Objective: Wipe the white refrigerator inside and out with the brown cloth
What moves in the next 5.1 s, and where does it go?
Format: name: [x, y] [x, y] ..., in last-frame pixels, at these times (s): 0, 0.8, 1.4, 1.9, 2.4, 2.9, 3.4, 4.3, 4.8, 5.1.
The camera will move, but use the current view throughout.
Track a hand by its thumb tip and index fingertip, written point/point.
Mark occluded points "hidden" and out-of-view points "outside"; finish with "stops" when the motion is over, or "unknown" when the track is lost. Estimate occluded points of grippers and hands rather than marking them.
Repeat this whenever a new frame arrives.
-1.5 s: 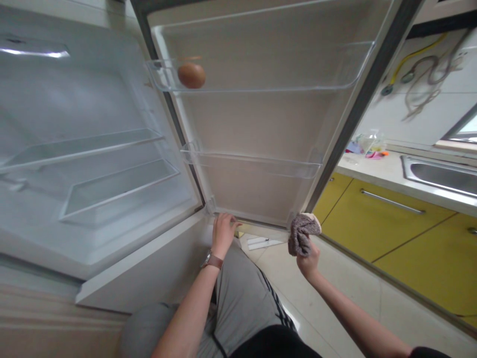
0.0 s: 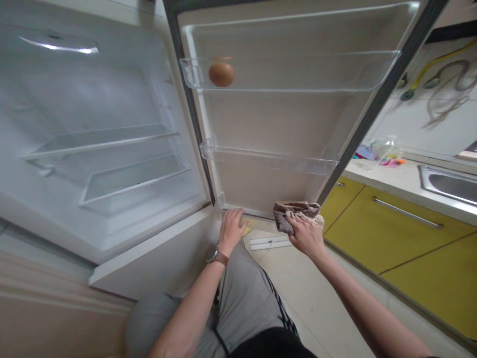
brown patterned cloth: [297, 215] [276, 221] [263, 225] [281, 211] [272, 220] [231, 212] [255, 216] [306, 211] [337, 209] [309, 229]
left hand: [246, 221]/[247, 215] [257, 251]/[265, 233] [249, 245]/[255, 228] [252, 239]/[257, 220] [254, 239]/[259, 218] [253, 242]/[256, 220] [253, 242]/[257, 220] [255, 237]/[260, 216] stops

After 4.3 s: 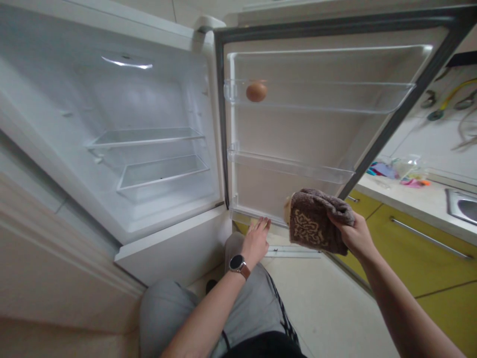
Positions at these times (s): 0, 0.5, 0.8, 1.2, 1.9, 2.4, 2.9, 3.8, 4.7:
brown patterned cloth: [318, 220] [349, 222] [319, 240] [300, 253] [295, 253] [292, 254] [331, 219] outside [261, 177]
right hand: [327, 214]/[325, 207] [343, 239]/[350, 234] [314, 247]/[320, 240] [302, 251]/[303, 246] unknown

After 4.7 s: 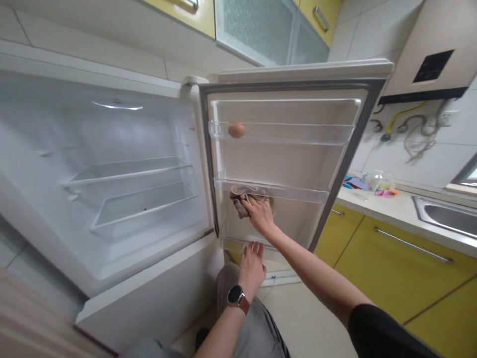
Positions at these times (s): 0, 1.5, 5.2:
brown patterned cloth: [249, 201] [251, 243] [204, 238]
left hand: [260, 264]/[263, 245] [241, 254]/[241, 245] [210, 230]/[208, 231]
right hand: [249, 208]/[241, 202] [262, 237]/[260, 228] unknown

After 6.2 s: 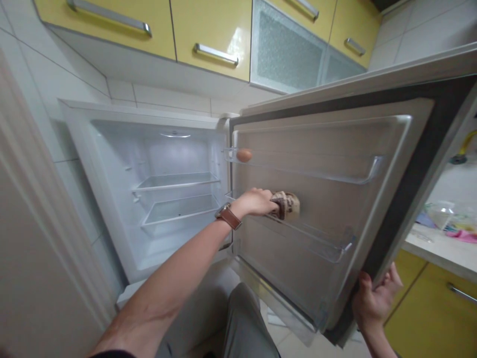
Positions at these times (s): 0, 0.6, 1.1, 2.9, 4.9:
brown patterned cloth: [284, 206] [333, 227] [257, 196] hidden hidden
white refrigerator door: [301, 210] [295, 204] [291, 200] [290, 202] [282, 202]
left hand: [278, 208]/[271, 207] [324, 233]/[312, 231] [253, 200]/[245, 202] unknown

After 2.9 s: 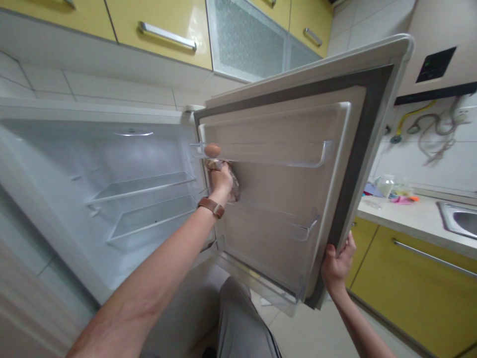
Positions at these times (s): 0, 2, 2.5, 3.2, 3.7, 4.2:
brown patterned cloth: hidden hidden [286, 200] [198, 173] [154, 133] [219, 136]
white refrigerator door: [266, 192] [258, 193] [256, 194] [262, 197] [261, 200] [264, 202]
right hand: [329, 245]/[348, 232] [328, 252]/[349, 238] [327, 252]/[349, 240] stops

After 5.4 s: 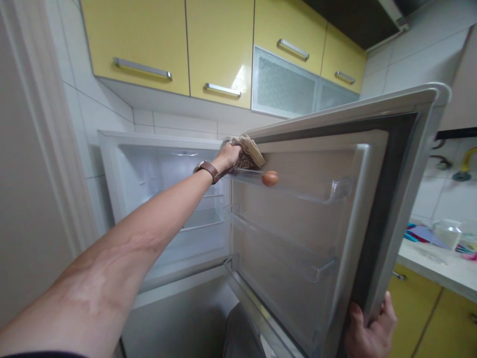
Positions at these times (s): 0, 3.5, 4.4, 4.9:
brown patterned cloth: [247, 153] [319, 167] [230, 136] [293, 160]
brown egg: [270, 178] [291, 183] [245, 173] hidden
left hand: [240, 150]/[242, 154] [302, 168]/[324, 150] [226, 136]/[219, 125] [279, 155]/[288, 145]

